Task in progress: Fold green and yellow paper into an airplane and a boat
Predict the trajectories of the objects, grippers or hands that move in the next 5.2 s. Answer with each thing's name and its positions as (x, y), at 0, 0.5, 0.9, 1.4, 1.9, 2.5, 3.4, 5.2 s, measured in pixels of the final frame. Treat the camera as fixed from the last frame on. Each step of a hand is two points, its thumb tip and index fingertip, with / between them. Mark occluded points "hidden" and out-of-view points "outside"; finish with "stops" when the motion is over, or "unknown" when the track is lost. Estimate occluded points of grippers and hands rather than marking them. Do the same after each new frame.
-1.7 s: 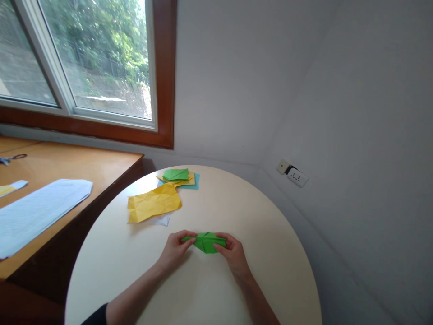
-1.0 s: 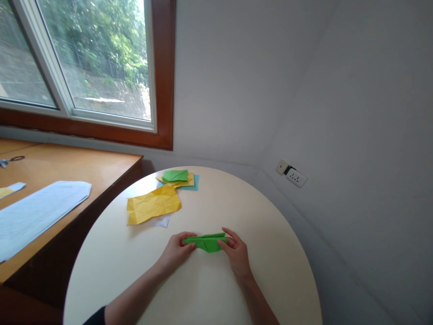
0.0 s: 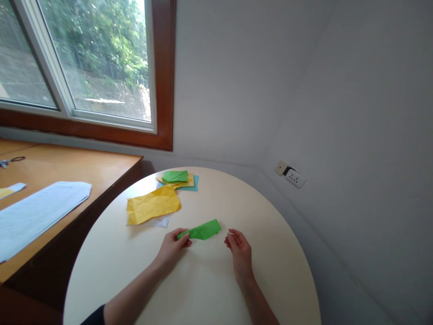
green paper airplane: (204, 231) (204, 228) (214, 238) (215, 237) (214, 238) (213, 241) (215, 236) (260, 218)
left hand: (193, 232)/(193, 235) (193, 232)/(190, 237) (199, 240)/(197, 248) (202, 246)/(199, 262) (202, 246)/(198, 264) (202, 247)/(197, 264) (203, 246)/(198, 264) (204, 252)/(200, 266)
right hand: (228, 233)/(229, 231) (199, 261)/(198, 238) (198, 274)/(200, 236) (211, 251)/(202, 237) (221, 244)/(208, 232) (233, 238)/(221, 226) (218, 240)/(220, 247) (259, 207)/(262, 205)

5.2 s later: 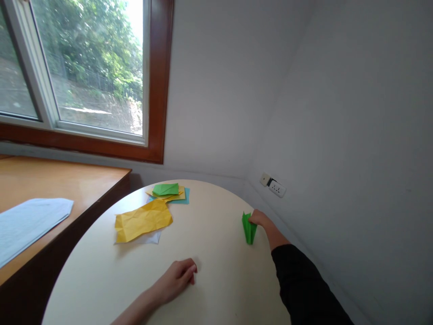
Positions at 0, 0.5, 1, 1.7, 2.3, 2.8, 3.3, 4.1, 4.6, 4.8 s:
green paper airplane: (249, 228) (246, 230) (246, 226) (248, 217) (247, 217) (246, 216) stops
left hand: (198, 265)/(194, 280) (198, 265)/(194, 281) (197, 265)/(194, 280) (197, 264)/(195, 278) (197, 264)/(195, 280) (198, 265)/(195, 280) (199, 269)/(195, 280) stops
right hand: (247, 217)/(250, 215) (247, 220)/(248, 220) (244, 221)/(246, 220) (243, 225)/(247, 224) (243, 225)/(246, 223) (240, 226)/(243, 224) unknown

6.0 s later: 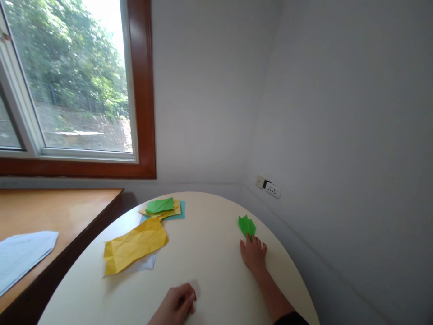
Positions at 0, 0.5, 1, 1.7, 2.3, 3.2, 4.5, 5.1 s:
large creased yellow paper sheet: (136, 246) (136, 246) (136, 246) (136, 246) (136, 246) (137, 245) (179, 309) (188, 322)
left hand: (196, 294)/(192, 305) (189, 283)/(186, 291) (185, 287)/(183, 288) (182, 293)/(183, 290) (182, 295)/(183, 292) (141, 276)/(144, 274) outside outside
right hand: (244, 241)/(246, 235) (246, 239)/(246, 231) (238, 245)/(234, 234) unknown

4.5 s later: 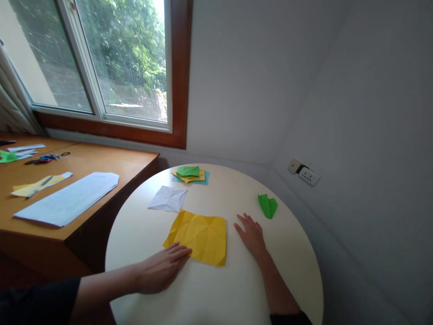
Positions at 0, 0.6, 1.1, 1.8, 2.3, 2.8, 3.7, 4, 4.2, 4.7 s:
large creased yellow paper sheet: (198, 237) (204, 248) (203, 251) (202, 244) (209, 239) (209, 238) stops
left hand: (178, 270)/(193, 259) (196, 252)/(192, 259) (197, 255)/(203, 239) (210, 226)/(208, 214) (221, 216)/(219, 207) unknown
right hand: (236, 225)/(238, 217) (227, 229)/(218, 223) (209, 246)/(206, 233) (204, 252)/(209, 233) (212, 265)/(215, 245) unknown

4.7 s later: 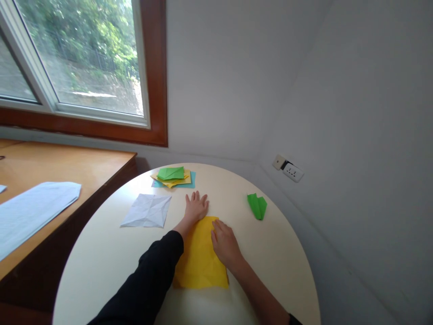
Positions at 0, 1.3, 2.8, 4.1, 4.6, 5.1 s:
large creased yellow paper sheet: (201, 252) (200, 249) (201, 248) (200, 246) (204, 241) (204, 244)
left hand: (208, 201)/(206, 195) (207, 210)/(202, 199) (197, 228)/(200, 213) (188, 236)/(192, 223) (187, 233)/(188, 221) (190, 235)/(193, 226)
right hand: (214, 231)/(211, 223) (210, 235)/(212, 221) (209, 235)/(213, 221) (208, 236)/(212, 221) (213, 231)/(223, 217) (220, 229)/(224, 215)

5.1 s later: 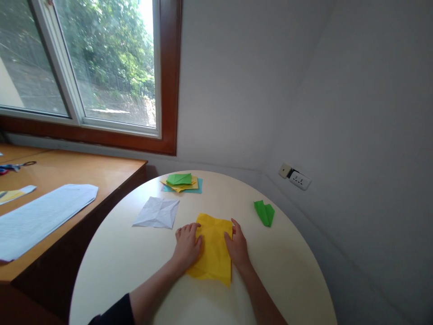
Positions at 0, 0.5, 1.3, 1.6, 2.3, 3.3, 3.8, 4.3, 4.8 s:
large creased yellow paper sheet: (212, 246) (213, 250) (205, 236) (207, 236) (207, 234) (207, 237) (206, 235) (207, 236) (209, 230)
left hand: (199, 236)/(201, 228) (208, 233)/(207, 234) (198, 222)/(191, 216) (197, 221)/(186, 211) (199, 229)/(200, 228) (198, 228)/(199, 228) (198, 227)/(198, 228) (196, 225)/(197, 223) (194, 224)/(194, 218)
right hand: (228, 232)/(231, 219) (230, 227)/(238, 216) (220, 234)/(220, 227) (222, 231)/(221, 226) (219, 235)/(220, 226) (217, 235)/(219, 232) (217, 235)/(219, 229) (219, 232)/(222, 233) (223, 229)/(227, 230)

